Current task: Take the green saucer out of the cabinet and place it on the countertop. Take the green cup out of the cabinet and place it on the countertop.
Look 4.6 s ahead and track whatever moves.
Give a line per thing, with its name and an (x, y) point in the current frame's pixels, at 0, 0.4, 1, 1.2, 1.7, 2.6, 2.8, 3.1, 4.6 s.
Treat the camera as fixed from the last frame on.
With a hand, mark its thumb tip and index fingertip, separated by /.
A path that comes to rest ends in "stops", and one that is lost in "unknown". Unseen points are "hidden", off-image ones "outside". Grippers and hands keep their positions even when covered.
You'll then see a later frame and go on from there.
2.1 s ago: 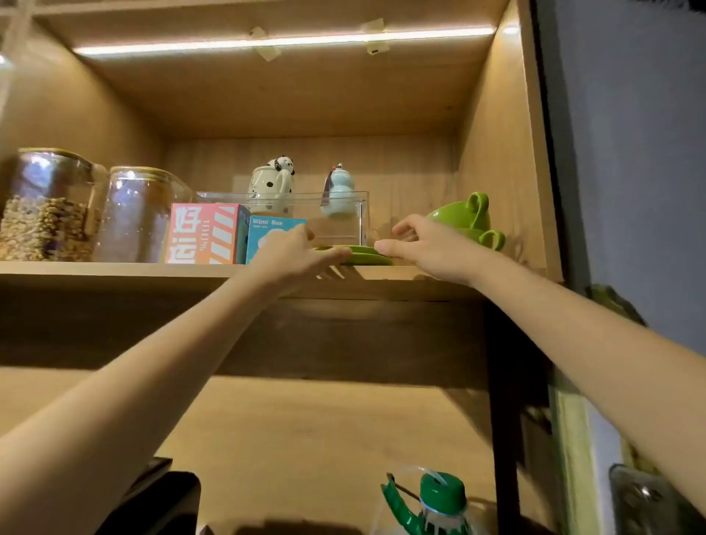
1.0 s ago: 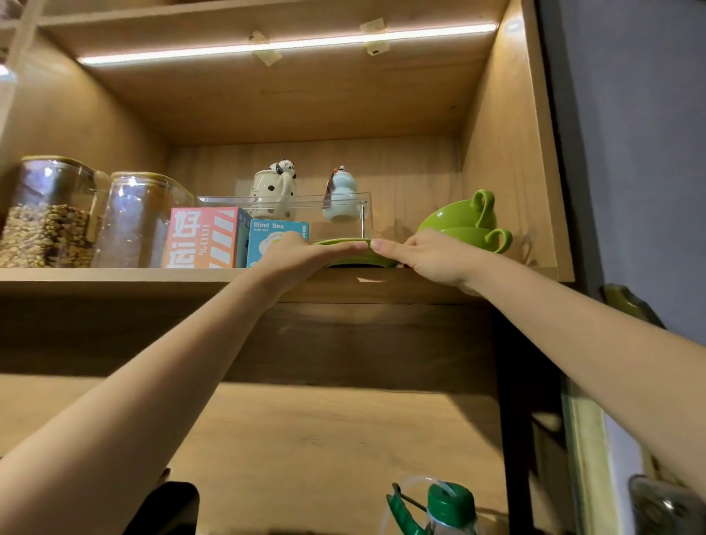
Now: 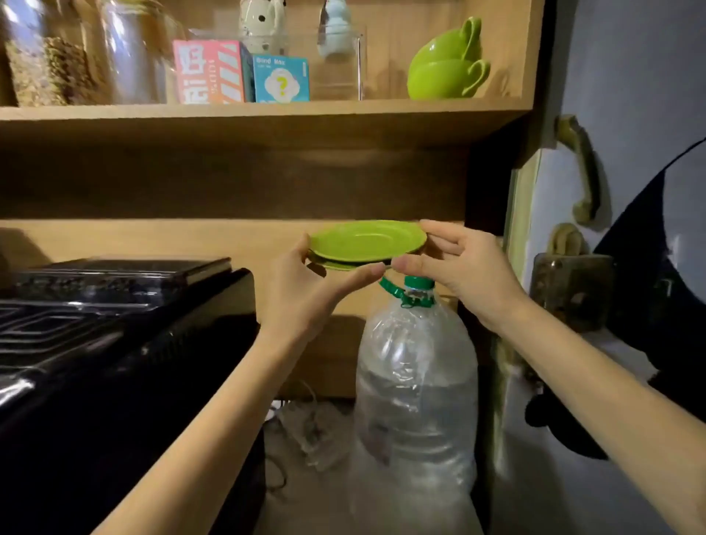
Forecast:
green saucer: (367, 240) (349, 447) outside outside outside stops
green saucer: (353, 263) (343, 488) outside outside outside outside stops
left hand: (388, 271)/(353, 242) (368, 504)/(308, 422) outside outside outside outside (370, 499)/(345, 462) (406, 359)/(388, 336) (451, 71)/(427, 92)
right hand: (391, 268)/(397, 240) (395, 434)/(391, 413) outside outside outside outside (389, 485)/(386, 450) (415, 345)/(409, 321) (484, 54)/(476, 71)

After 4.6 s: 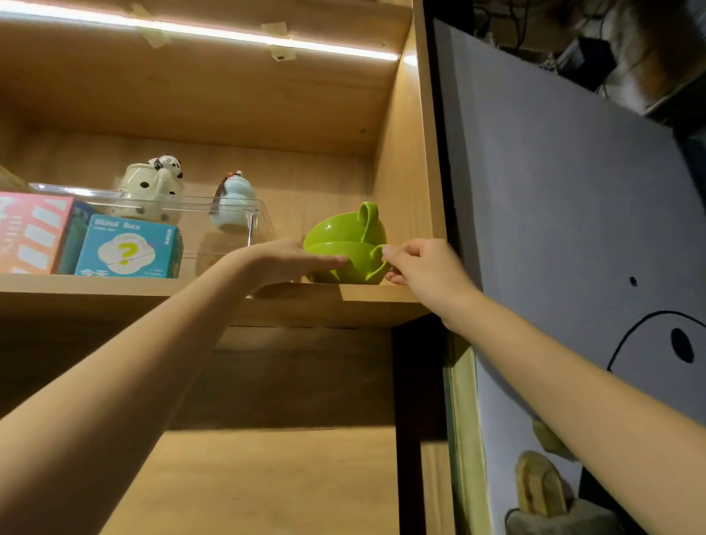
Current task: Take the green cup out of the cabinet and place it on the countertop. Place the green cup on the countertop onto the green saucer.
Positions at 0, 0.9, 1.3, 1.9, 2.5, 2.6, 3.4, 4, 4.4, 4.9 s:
green cup: (344, 231) (368, 181) (402, 520) hidden hidden hidden hidden hidden hidden hidden
green cup: (345, 263) (363, 235) outside hidden hidden hidden hidden hidden hidden hidden
left hand: (348, 256)/(323, 276) (367, 220)/(347, 219) outside unknown
right hand: (385, 241)/(379, 258) (446, 213)/(424, 230) outside unknown

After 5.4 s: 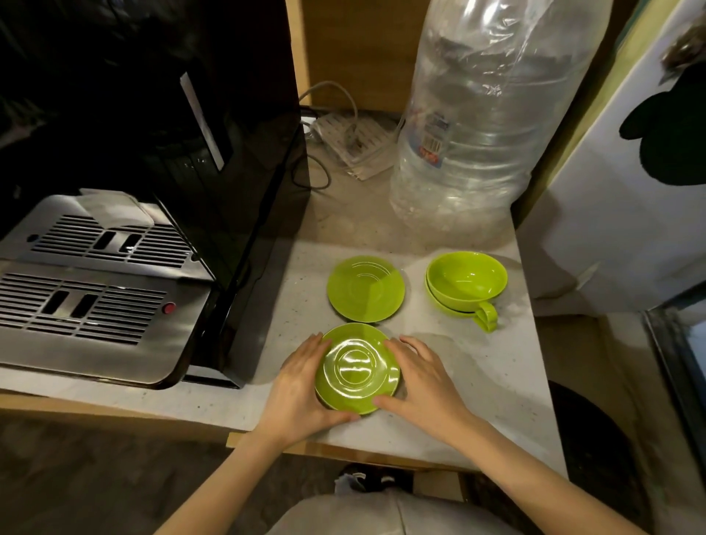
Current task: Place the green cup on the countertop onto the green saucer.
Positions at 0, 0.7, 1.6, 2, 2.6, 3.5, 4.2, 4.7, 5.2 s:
green saucer: (356, 368) (363, 356) (359, 364) stops
green cup: (467, 278) (467, 278) (463, 277) (464, 274) (383, 250) (369, 266) stops
green cup: (458, 304) (458, 304) (458, 304) (458, 304) (458, 304) (458, 304) (466, 282) (465, 284) (451, 268)
left hand: (364, 417)/(331, 342) (373, 401)/(335, 320) (460, 309)/(437, 284) (461, 307)/(439, 282) (387, 285)/(365, 259) (371, 302)/(351, 274) (469, 318)/(443, 238) (464, 319)/(437, 246) (455, 311)/(417, 234)
right hand: (369, 396)/(383, 334) (377, 380)/(390, 321) (488, 303)/(491, 320) (491, 301)/(482, 311) (409, 283)/(401, 285) (394, 297)/(389, 305) (499, 306)/(509, 290) (486, 323)/(476, 325) (481, 308)/(471, 301)

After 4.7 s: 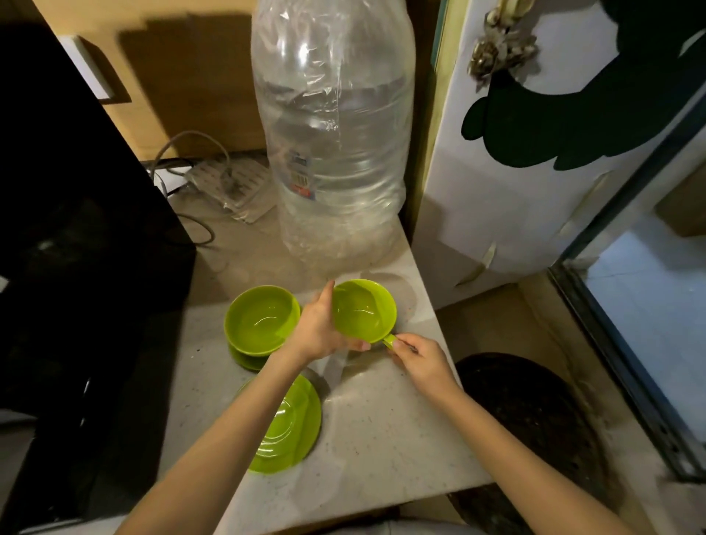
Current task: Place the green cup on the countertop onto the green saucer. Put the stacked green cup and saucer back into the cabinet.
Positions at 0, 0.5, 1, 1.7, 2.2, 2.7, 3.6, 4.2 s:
green saucer: (278, 422) (278, 422) (278, 422) (278, 422) (278, 422) (282, 438) (302, 315) outside
green cup: (363, 311) (334, 307) (256, 380) (267, 414) (265, 415) (269, 408) (291, 267) hidden
left hand: (369, 347)/(330, 279) (348, 349)/(297, 278) (281, 425)/(217, 355) (292, 457)/(230, 393) (269, 446)/(213, 394) (234, 451)/(239, 449) (241, 311)/(249, 314) outside
right hand: (392, 343)/(384, 347) (373, 338)/(361, 334) (309, 398)/(302, 397) (317, 430)/(310, 416) (325, 391)/(315, 386) (319, 397)/(314, 401) (351, 279)/(352, 279) outside

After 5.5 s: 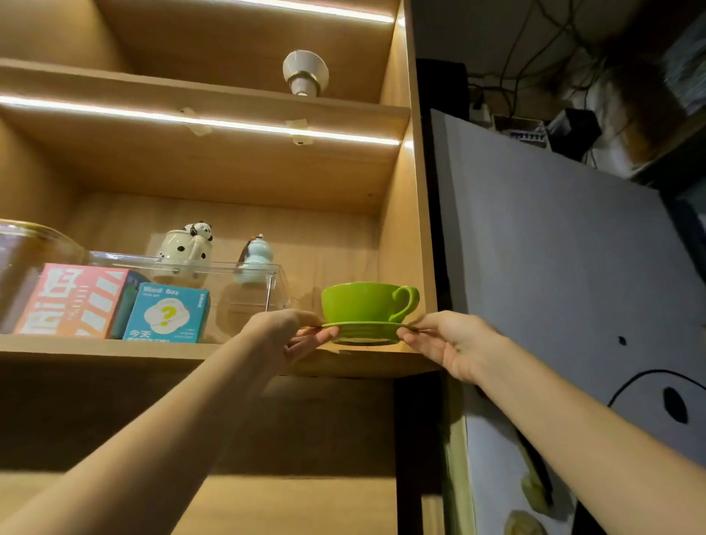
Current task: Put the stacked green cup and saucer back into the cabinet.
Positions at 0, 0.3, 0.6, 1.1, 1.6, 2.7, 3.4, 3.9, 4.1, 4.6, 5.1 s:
green saucer: (365, 331) (362, 340) (362, 342) (365, 345) (359, 346) (358, 354) stops
green cup: (364, 303) (362, 315) (360, 318) (361, 321) (355, 326) (360, 329) stops
left hand: (326, 331)/(328, 331) (328, 339)/(323, 338) (328, 334)/(328, 338) (351, 394)/(334, 315) (345, 398)/(337, 320) (313, 490)/(311, 443) unknown
right hand: (406, 330)/(405, 326) (402, 340)/(400, 339) (408, 337)/(398, 345) (389, 376)/(405, 325) (388, 362)/(392, 329) (361, 478)/(372, 415) unknown

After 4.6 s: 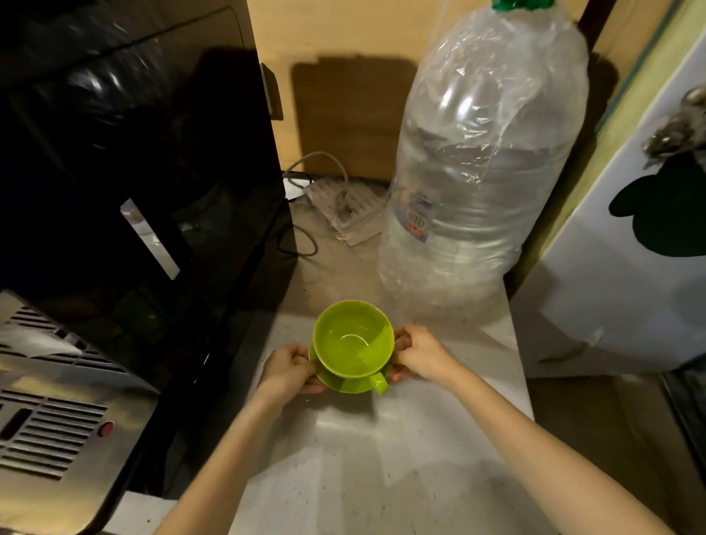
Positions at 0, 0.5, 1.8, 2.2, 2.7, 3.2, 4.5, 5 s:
green saucer: (351, 370) (393, 246) hidden hidden hidden hidden hidden hidden
green cup: (353, 340) (390, 191) hidden hidden hidden hidden hidden hidden
left hand: (315, 368)/(316, 364) (341, 226)/(347, 229) unknown
right hand: (389, 361)/(386, 346) (442, 220)/(441, 211) unknown

